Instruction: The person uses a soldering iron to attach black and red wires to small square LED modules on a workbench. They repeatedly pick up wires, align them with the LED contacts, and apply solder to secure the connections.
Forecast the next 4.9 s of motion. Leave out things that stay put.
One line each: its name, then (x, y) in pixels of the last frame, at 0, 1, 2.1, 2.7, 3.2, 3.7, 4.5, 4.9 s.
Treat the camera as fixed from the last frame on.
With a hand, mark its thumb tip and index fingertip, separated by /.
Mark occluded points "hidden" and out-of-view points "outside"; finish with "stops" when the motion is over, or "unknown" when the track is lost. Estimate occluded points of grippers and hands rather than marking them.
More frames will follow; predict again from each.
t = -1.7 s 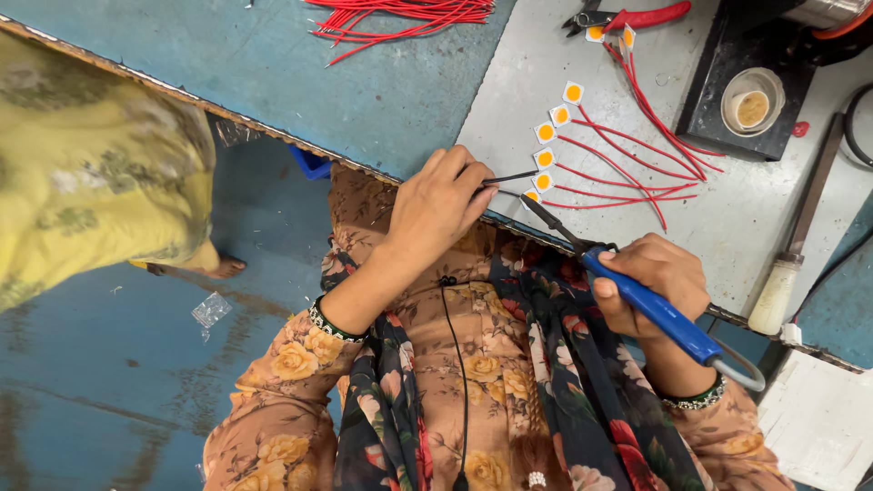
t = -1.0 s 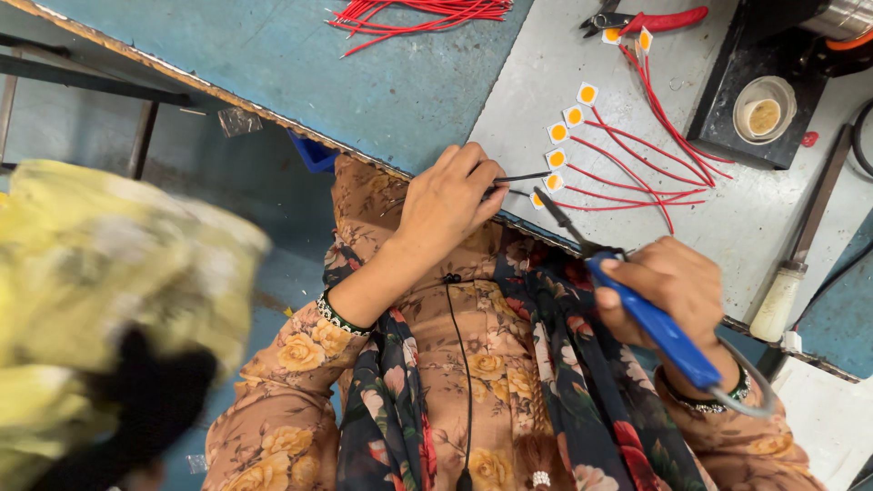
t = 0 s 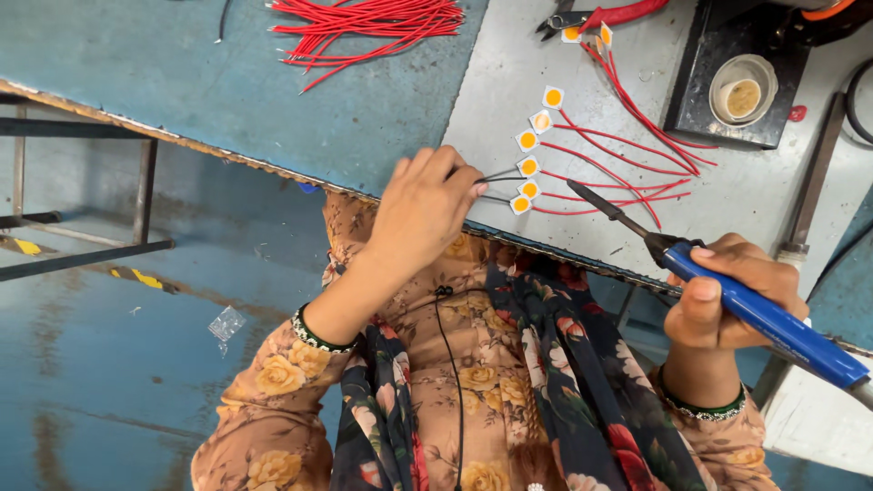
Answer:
blue soldering iron: (730, 293) (766, 325) (664, 278) (660, 278) (655, 275) (628, 282) (678, 280) (714, 266)
short black wire: (494, 180) (498, 165) (495, 193) (491, 195) (491, 195) (486, 198) (483, 197) (468, 199)
short black wire: (498, 173) (482, 154) (495, 177) stops
left hand: (483, 188)/(475, 182) (485, 163)/(486, 152) (489, 191)/(484, 180) (487, 194)/(484, 182) (489, 195)/(484, 184) (486, 196)/(483, 184) (487, 193)/(484, 180) (489, 200)/(484, 187)
right hand: (701, 290)/(719, 257) (732, 301)/(738, 275) (627, 262)/(641, 242) (622, 261)/(637, 243) (616, 258)/(634, 244) (579, 259)/(598, 247) (645, 261)/(670, 239) (687, 251)/(701, 227)

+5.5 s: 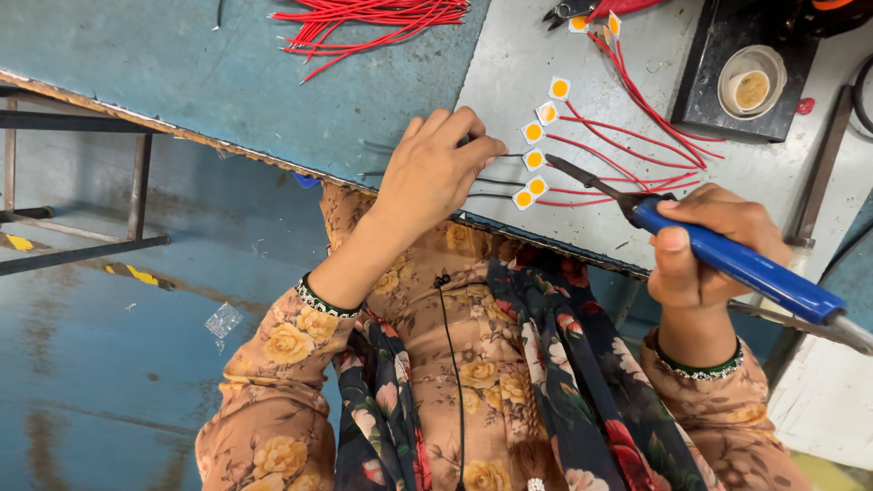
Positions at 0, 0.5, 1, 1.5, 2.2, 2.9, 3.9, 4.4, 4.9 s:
blue soldering iron: (703, 243) (679, 234) (663, 230) (669, 236) (666, 236) (655, 240) (657, 239) (638, 252) (667, 243)
short black wire: (502, 155) (497, 155) (492, 155) (492, 157) (491, 154) (493, 150) (486, 155) (480, 161) (481, 162)
right hand: (672, 231)/(686, 208) (644, 218)/(657, 199) (626, 216)/(640, 197) (630, 219)/(647, 201) (625, 220)/(644, 201) (613, 218)/(630, 204) (615, 216)/(639, 205) (587, 221)/(613, 214) (625, 221)/(649, 204)

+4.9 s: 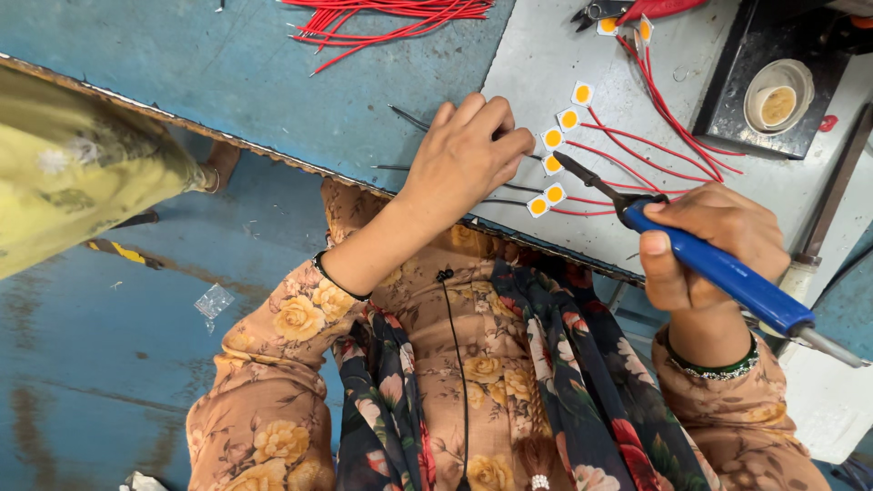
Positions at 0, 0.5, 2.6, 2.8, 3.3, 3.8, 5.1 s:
blue soldering iron: (689, 251) (752, 240) (799, 256) (788, 250) (715, 243) (685, 228) (652, 230)
short black wire: (529, 155) (531, 154) (504, 154) stops
short black wire: hidden hidden hidden (499, 101) (530, 135) stops
right hand: (649, 227)/(672, 212) (720, 229)/(742, 206) (785, 246)/(811, 227) (758, 238)/(783, 210) (683, 223)/(699, 202) (646, 207)/(664, 194) (612, 199)/(631, 197)

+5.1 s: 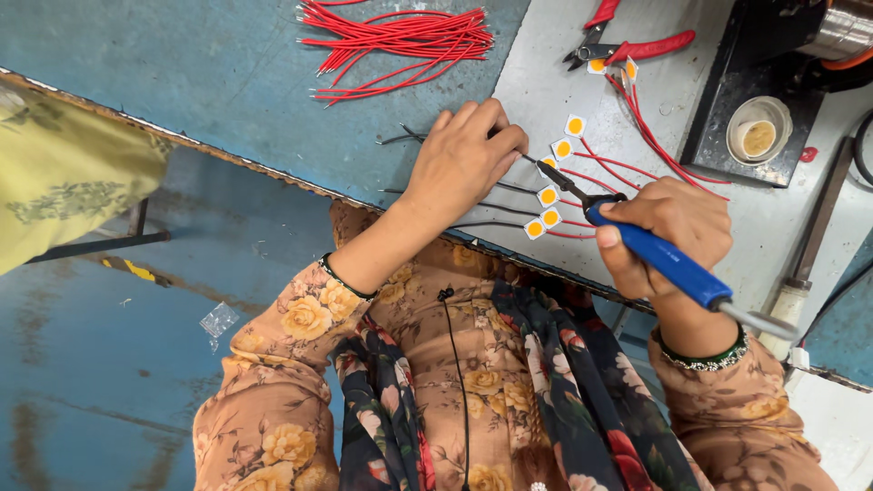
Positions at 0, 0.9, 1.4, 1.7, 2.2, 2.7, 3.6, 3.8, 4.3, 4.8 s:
blue soldering iron: (644, 245) (711, 251) (797, 266) (793, 276) outside outside outside outside outside outside
short black wire: (525, 157) (557, 164) (551, 152) (548, 157) (548, 191) stops
short black wire: outside outside outside outside outside outside outside outside (396, 12) (463, 95)
left hand: (514, 157)/(517, 148) (531, 167)/(533, 155) (510, 147)/(518, 137) (510, 150)/(521, 131) (437, 70)/(425, 65) outside outside outside outside (469, 109)/(465, 97)
right hand: (604, 216)/(622, 214) (670, 223)/(694, 202) (768, 256)/(811, 241) (767, 268)/(811, 251) outside outside outside outside outside outside

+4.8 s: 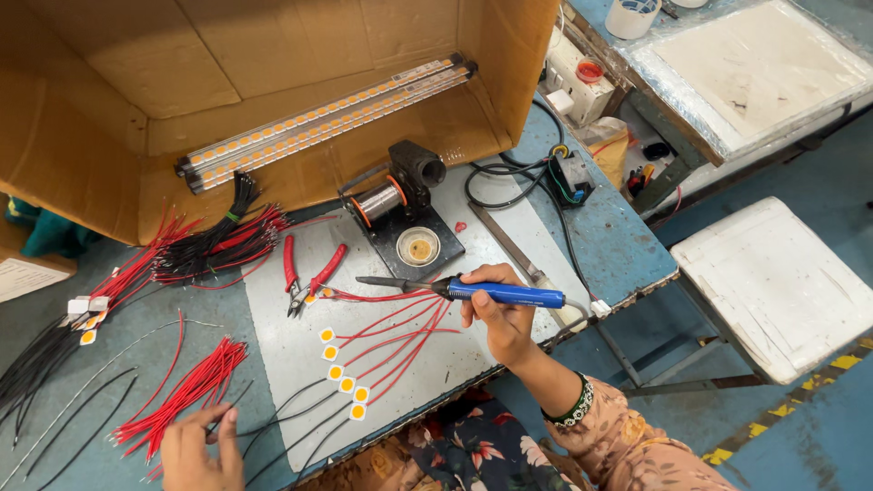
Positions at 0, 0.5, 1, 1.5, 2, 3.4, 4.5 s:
blue soldering iron: (486, 291) (493, 291) (498, 290) (515, 260) (509, 281) (516, 201) (459, 202)
square LED module with red lead: (357, 412) (357, 412) (357, 412) (357, 412) (357, 412) (362, 423) (306, 418)
square LED module with red lead: (362, 394) (362, 394) (362, 394) (362, 394) (362, 394) (370, 405) (323, 397)
square LED module with red lead: (346, 385) (346, 385) (346, 385) (346, 385) (346, 385) (356, 396) (311, 394)
square LED module with red lead: (336, 372) (336, 372) (336, 372) (336, 372) (336, 372) (342, 398) (297, 403)
short black wire: (319, 445) (319, 445) (319, 445) (319, 445) (319, 445) (329, 441) (264, 420)
short black wire: (296, 441) (296, 441) (296, 441) (296, 441) (296, 441) (326, 439) (259, 424)
short black wire: (284, 419) (284, 419) (284, 419) (284, 419) (284, 419) (316, 427) (254, 427)
short black wire: (277, 412) (277, 412) (277, 412) (277, 412) (277, 412) (310, 423) (254, 426)
short black wire: (226, 409) (241, 410) (264, 388) (278, 385) (287, 373) (266, 378) (266, 378)
left hand: (232, 414)/(221, 412) (246, 417)/(241, 407) (261, 395)/(259, 382) (261, 405)/(269, 385) (280, 383)/(284, 371) (319, 454)/(298, 422) (244, 450)/(246, 431)
right hand: (480, 295)/(471, 283) (490, 292)/(483, 280) (492, 288)/(485, 273) (534, 255)/(524, 249) (512, 276)/(503, 268) (507, 194)/(510, 188) (381, 369)/(362, 353)

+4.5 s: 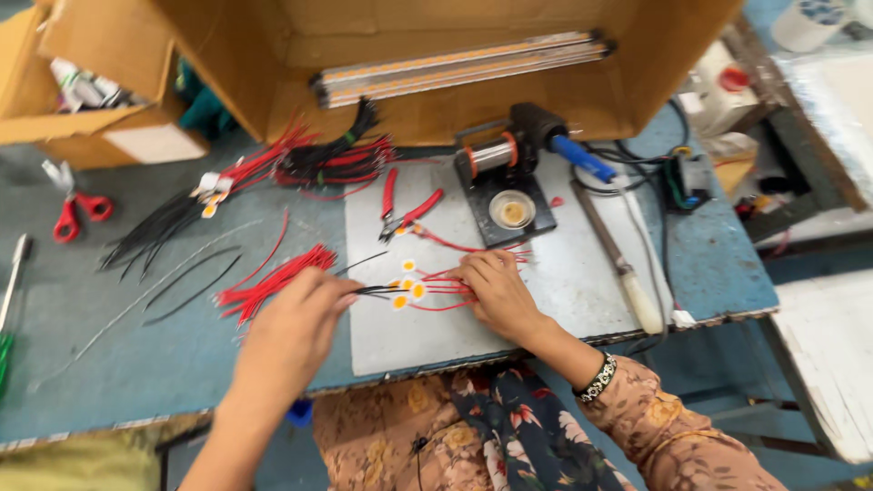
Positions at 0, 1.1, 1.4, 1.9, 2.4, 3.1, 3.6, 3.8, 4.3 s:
square LED module with red lead: (400, 301) (184, 142) (216, 180) hidden hidden hidden hidden hidden hidden
square LED module with red lead: (417, 291) (199, 131) (227, 170) hidden hidden hidden hidden hidden hidden
bundle of LED modules with red and black wires: (210, 191) (210, 191) (228, 184) (235, 195) (231, 199) (213, 169) (127, 133) (126, 147) (156, 173)
left hand: (353, 302)/(357, 289) (131, 158)/(129, 153) (174, 189)/(167, 178) (199, 227)/(189, 202) (204, 226)/(188, 205) (174, 182)/(156, 181) (57, 135)/(54, 149) (18, 153)/(22, 162) outside
right hand: (463, 290)/(453, 269) (483, 324)/(483, 309) (496, 325)/(497, 310) (505, 324)/(507, 312) (503, 324)/(505, 312) (506, 320)/(508, 309) (506, 319)/(508, 312) (504, 318)/(505, 312) (497, 309)/(509, 316)

